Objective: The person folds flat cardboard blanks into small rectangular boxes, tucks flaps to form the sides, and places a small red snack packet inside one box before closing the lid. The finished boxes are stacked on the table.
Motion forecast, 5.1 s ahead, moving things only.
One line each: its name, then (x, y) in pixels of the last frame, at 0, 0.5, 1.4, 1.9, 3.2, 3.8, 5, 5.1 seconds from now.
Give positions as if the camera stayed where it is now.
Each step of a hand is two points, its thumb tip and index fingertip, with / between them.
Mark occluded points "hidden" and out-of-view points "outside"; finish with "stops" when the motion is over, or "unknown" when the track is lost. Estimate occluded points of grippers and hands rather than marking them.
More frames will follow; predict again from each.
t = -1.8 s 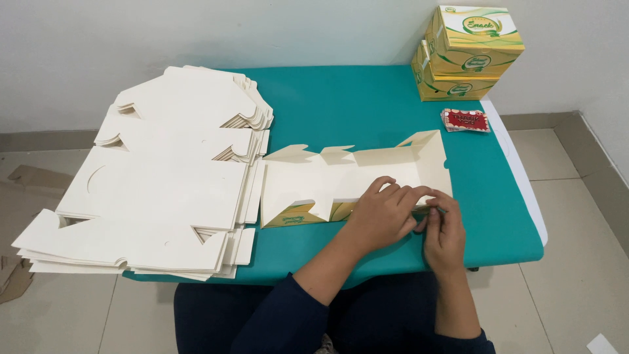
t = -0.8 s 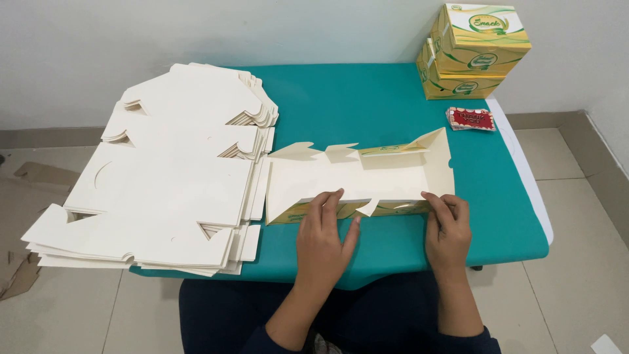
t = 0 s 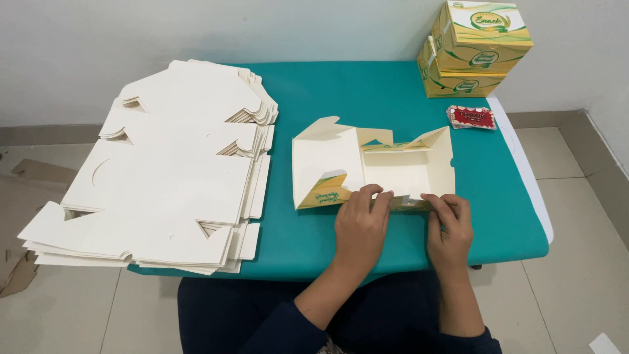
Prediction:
yellow and white cardboard snack box: (374, 169) (379, 168) (383, 166) (392, 161) (384, 153) (392, 158) stops
left hand: (389, 199)/(389, 197) (398, 200)/(402, 196) (372, 195)/(362, 193) (373, 185)/(369, 174) (345, 198)/(349, 186) (354, 204)/(351, 193) (358, 207)/(358, 195) (357, 208)/(358, 194)
right hand: (438, 207)/(425, 195) (438, 204)/(426, 193) (461, 204)/(479, 182) (483, 215)/(478, 196) (387, 190)/(395, 187) (399, 191)/(406, 187) (387, 196)/(373, 183) (387, 197)/(373, 183)

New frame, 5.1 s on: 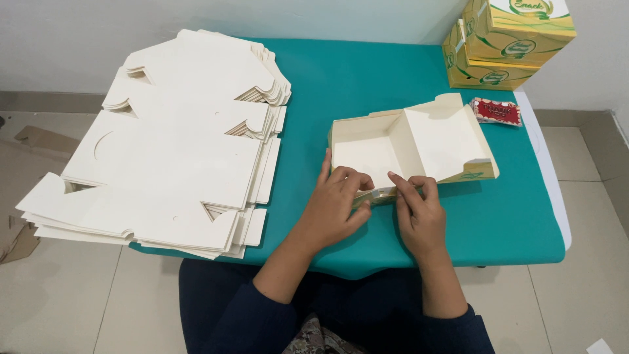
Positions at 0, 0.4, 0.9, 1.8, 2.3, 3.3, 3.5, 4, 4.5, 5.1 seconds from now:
yellow and white cardboard snack box: (410, 149) (410, 148) (409, 147) (393, 154) (396, 146) (396, 146) (396, 146) (396, 146) (393, 147) (399, 148)
small red thank-you card: (496, 111) (496, 111) (496, 111) (496, 111) (496, 111) (500, 105) (500, 109) (473, 109) (376, 179) (380, 184)
left hand: (372, 202)/(373, 188) (373, 191)/(378, 185) (389, 210)/(385, 173) (335, 180)/(346, 167) (357, 191)/(355, 192) (345, 174)/(343, 172) (347, 173)/(346, 172) (341, 176)/(343, 174) (352, 175)/(348, 180) (352, 175)/(351, 180)
right hand: (403, 193)/(389, 177) (402, 193)/(388, 179) (392, 196)/(385, 182) (457, 157)/(449, 142) (495, 123)/(493, 106) (499, 120)/(498, 116) (502, 120)/(500, 118) (474, 125)/(480, 123) (376, 191)/(381, 189) (475, 87)/(452, 86)

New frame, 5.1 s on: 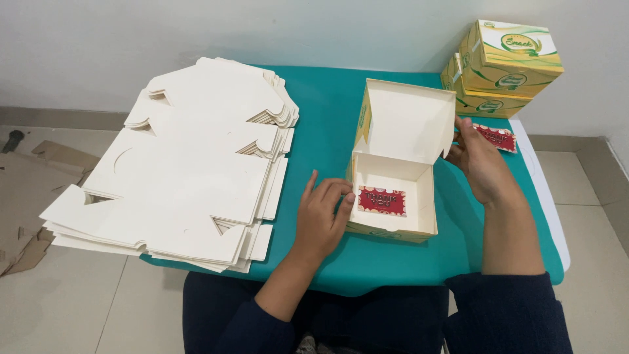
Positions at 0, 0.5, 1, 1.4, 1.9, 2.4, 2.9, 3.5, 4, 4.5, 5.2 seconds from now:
yellow and white cardboard snack box: (399, 169) (402, 188) (401, 193) (400, 192) (399, 192) (400, 193) (399, 195) (397, 194) (398, 193) (401, 193) (402, 183)
left hand: (355, 193)/(353, 198) (350, 192)/(353, 183) (352, 189)/(355, 179) (353, 190)/(355, 178) (353, 191)/(352, 177) (350, 190)/(349, 175) (354, 182)/(353, 171) (346, 176)/(346, 175) (348, 176)/(348, 175) (345, 197)/(366, 173) (365, 201)/(364, 194)
right hand: (468, 115)/(448, 114) (452, 188)/(448, 158) (444, 200)/(447, 161) (448, 197)/(447, 166) (448, 195)/(447, 167) (443, 202)/(446, 162) (441, 206)/(445, 166) (446, 204)/(448, 169) (441, 204)/(444, 167) (436, 207)/(437, 171) (439, 213)/(440, 200)

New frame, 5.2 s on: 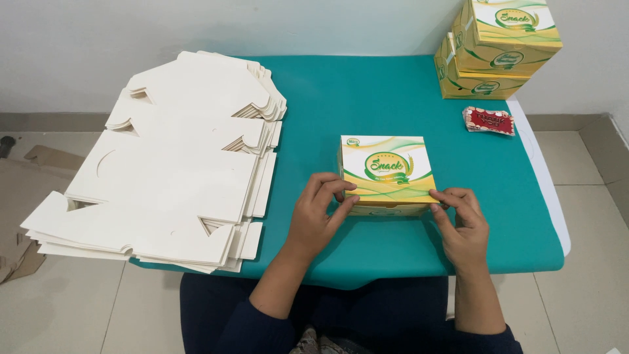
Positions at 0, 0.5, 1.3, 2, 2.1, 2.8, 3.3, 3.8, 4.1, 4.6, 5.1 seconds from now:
yellow and white cardboard snack box: (387, 177) (388, 176) (387, 176) (446, 132) (494, 90) outside (533, 24) stops
flat white and yellow cardboard box blank: (168, 159) (168, 159) (168, 159) (168, 159) (168, 159) (168, 159) (168, 159) (168, 159) (150, 166) (117, 180) (108, 129)
left hand: (355, 196)/(353, 189) (356, 198)/(356, 195) (359, 201)/(355, 204) (371, 216)/(369, 207) (376, 223)/(374, 210) (384, 236)/(375, 228) (383, 304)/(382, 279) (82, 224)/(98, 192) (71, 228)/(97, 207) (42, 238)/(63, 236) (162, 270)/(173, 247)
right hand: (433, 204)/(434, 190) (437, 204)/(432, 193) (433, 212)/(431, 207) (467, 174)/(474, 166) (512, 137)/(523, 128) (577, 18)/outside (344, 191)/(337, 159) (220, 244)/(214, 223) (217, 238)/(216, 243) (200, 255)/(202, 255) (245, 145)/(224, 135)

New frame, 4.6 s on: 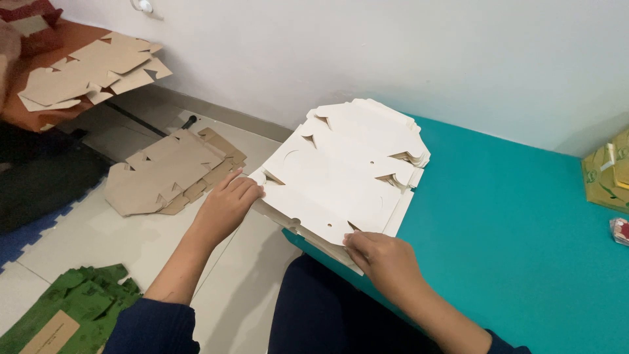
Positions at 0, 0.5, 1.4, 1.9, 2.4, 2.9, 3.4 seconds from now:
flat white and yellow cardboard box blank: (336, 167) (357, 133) (508, 241) (520, 235) (516, 234) stops
left hand: (244, 191)/(258, 195) (303, 248)/(326, 232) outside/(501, 335) outside/(496, 286) (457, 339)/(459, 287) (445, 336)/(452, 287) (476, 307)/(476, 271)
right hand: (349, 246)/(348, 247) (441, 171)/(434, 159) (577, 350)/(567, 336) (498, 317)/(498, 293) (541, 331)/(538, 314) (483, 311)/(479, 293) (531, 320)/(530, 301)

